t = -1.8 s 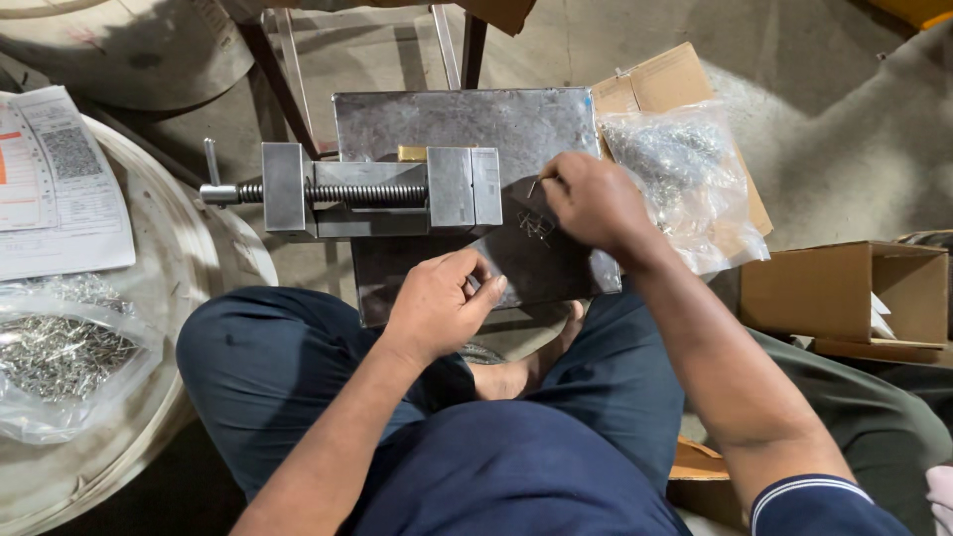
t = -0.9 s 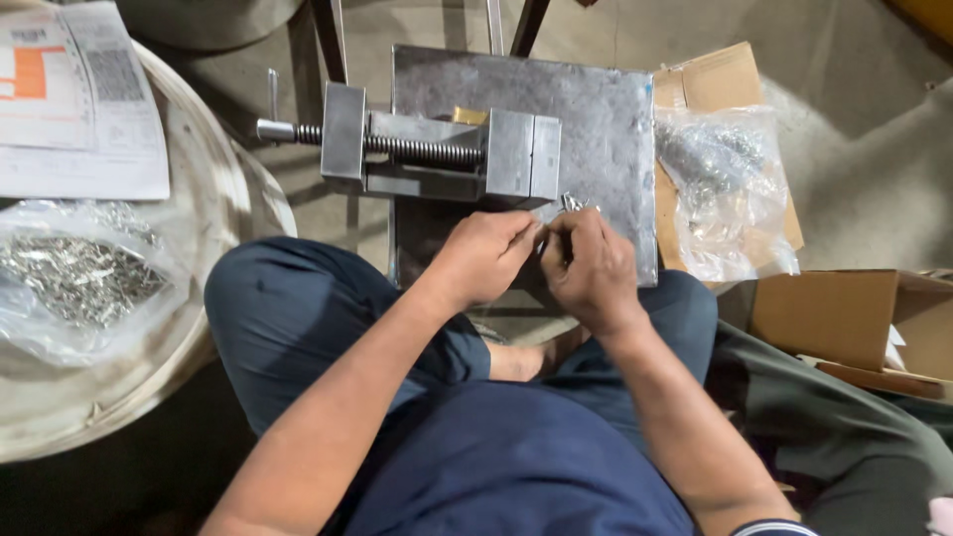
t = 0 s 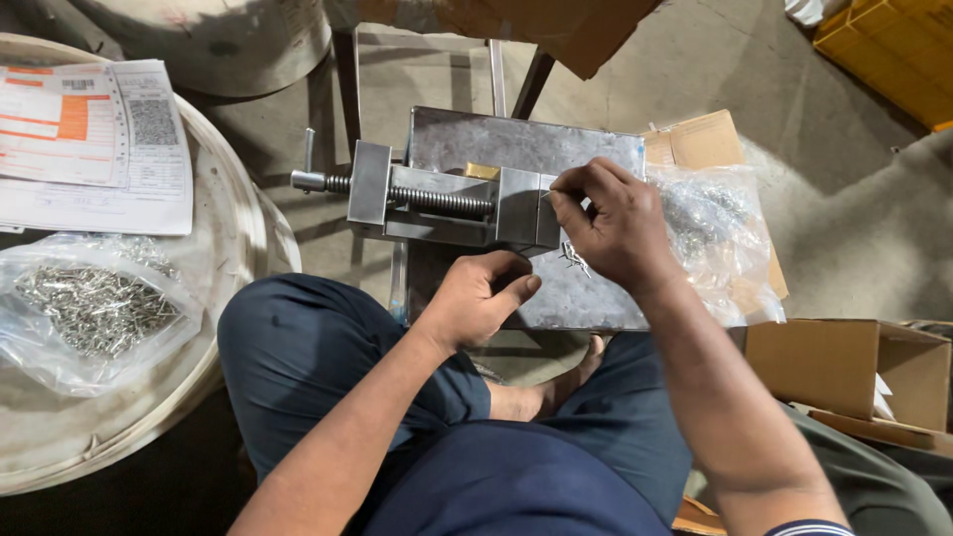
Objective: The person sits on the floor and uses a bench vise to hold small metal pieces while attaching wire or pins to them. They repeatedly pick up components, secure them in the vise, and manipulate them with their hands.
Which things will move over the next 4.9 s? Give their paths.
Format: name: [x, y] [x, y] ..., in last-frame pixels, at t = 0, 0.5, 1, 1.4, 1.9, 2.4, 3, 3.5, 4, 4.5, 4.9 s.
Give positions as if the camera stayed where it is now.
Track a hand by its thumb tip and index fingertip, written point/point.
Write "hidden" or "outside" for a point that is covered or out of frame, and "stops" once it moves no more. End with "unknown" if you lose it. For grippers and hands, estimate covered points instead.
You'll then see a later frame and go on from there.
small metal pin: hidden hidden [588, 256] [588, 260] [541, 278] [550, 251] [539, 189] [531, 188] [522, 187] stops
left hand: [535, 284]/[530, 279] [526, 287]/[524, 278] [530, 291]/[525, 280] [532, 293]/[526, 283] [540, 293]/[522, 297] [530, 285]/[532, 279] [531, 287]/[528, 273] [525, 291]/[521, 275] [527, 294]/[521, 283] [529, 292]/[526, 278] [548, 300]/[541, 266]
right hand: [557, 196]/[562, 188] [585, 209]/[586, 198] [602, 258]/[607, 251] [607, 264]/[605, 258] [551, 275]/[559, 276] [559, 251]/[565, 246] [546, 193]/[551, 188] [617, 251]/[617, 246] [585, 274]/[592, 262] [593, 267]/[596, 259] [588, 268]/[585, 273]

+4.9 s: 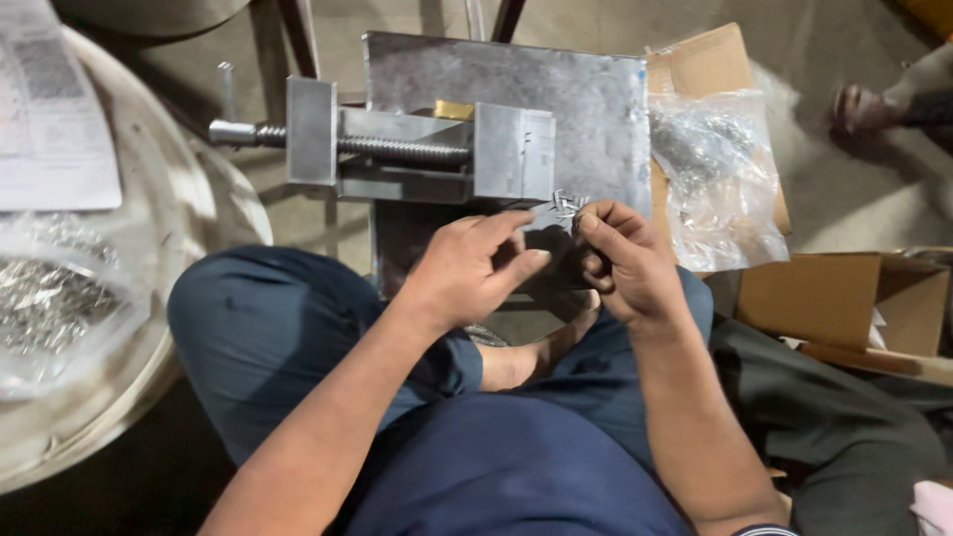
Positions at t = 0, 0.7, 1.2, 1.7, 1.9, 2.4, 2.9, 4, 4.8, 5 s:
small metal pin: [576, 217] [529, 228] [529, 204] [529, 175] [510, 121] [491, 107] [494, 121] stops
small metal pin: hidden hidden hidden hidden hidden hidden [544, 201] [511, 218] [513, 186] [502, 115]
left hand: [544, 259]/[535, 219] [526, 256]/[515, 253] [478, 253]/[484, 241] [482, 233]/[481, 206] [486, 232]/[483, 214] [484, 226]/[482, 207] [494, 228]/[494, 212] [494, 235]/[491, 210] [482, 226]/[485, 208] [482, 223]/[483, 204]
right hand: [588, 218]/[585, 224] [537, 236]/[539, 229] [507, 249]/[511, 237] [527, 179]/[536, 169] [520, 123]/[526, 112] [496, 101]/[498, 91] [562, 218]/[568, 207] [518, 218]/[520, 209] [522, 181]/[528, 174] [514, 111]/[522, 106]

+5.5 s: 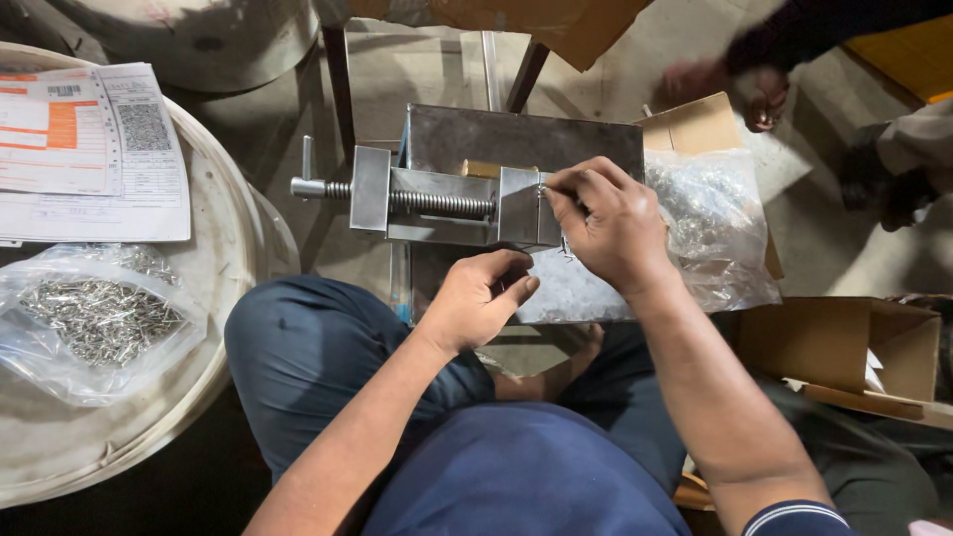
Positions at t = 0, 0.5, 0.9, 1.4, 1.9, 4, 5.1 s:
small metal pin: hidden hidden [592, 252] [596, 257] [601, 266] hidden [545, 192]
right hand: [555, 191]/[559, 184] [619, 254]/[621, 245] [603, 263]/[609, 252] [609, 264]/[612, 258] [608, 266]/[612, 259] [632, 278]/[627, 262] [616, 274]/[614, 264]

